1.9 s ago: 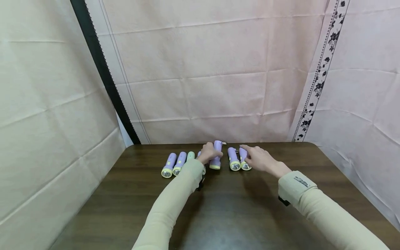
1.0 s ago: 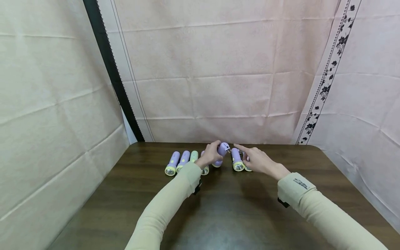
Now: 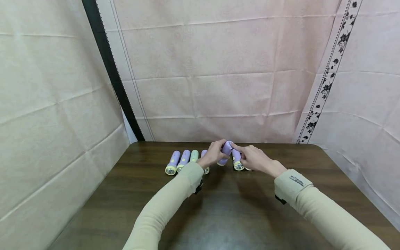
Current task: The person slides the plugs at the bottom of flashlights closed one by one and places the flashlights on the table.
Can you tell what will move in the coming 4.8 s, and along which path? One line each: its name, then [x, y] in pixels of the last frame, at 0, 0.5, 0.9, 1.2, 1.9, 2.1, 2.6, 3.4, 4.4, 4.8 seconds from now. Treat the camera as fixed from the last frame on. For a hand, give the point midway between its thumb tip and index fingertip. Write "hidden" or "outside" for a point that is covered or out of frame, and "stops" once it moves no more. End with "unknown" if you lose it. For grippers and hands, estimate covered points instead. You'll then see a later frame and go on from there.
purple flashlight with yellow rim: [225, 153] [222, 152] [217, 159] [216, 162] [216, 164] [216, 159] stops
purple flashlight with yellow rim: [238, 160] [238, 160] [238, 160] [238, 160] [238, 160] [238, 160] [239, 160] [239, 143] [238, 147] [238, 149]
left hand: [228, 152] [224, 148] [221, 150] [219, 153] [219, 157] [222, 153] [237, 152] [238, 142] [241, 147] [241, 148]
right hand: [235, 151] [238, 147] [237, 149] [240, 150] [244, 151] [249, 151] [254, 152] [257, 146] [250, 149] [247, 148]

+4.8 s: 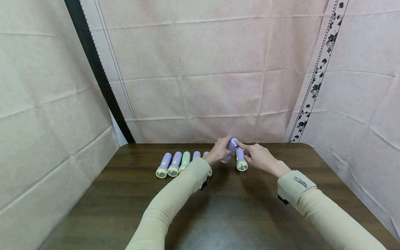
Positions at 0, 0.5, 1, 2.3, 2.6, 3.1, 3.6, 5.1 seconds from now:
purple flashlight with yellow rim: [230, 149] [230, 150] [220, 163] [220, 158] stops
purple flashlight with yellow rim: [241, 160] [241, 160] [241, 160] [241, 160] [243, 159] [240, 155] [240, 149] [234, 158]
left hand: [233, 148] [234, 146] [224, 150] [238, 149] [242, 152] [239, 151] [240, 147] [236, 147]
right hand: [239, 148] [241, 145] [242, 146] [253, 149] [257, 151] [256, 150] [254, 146] [242, 146]

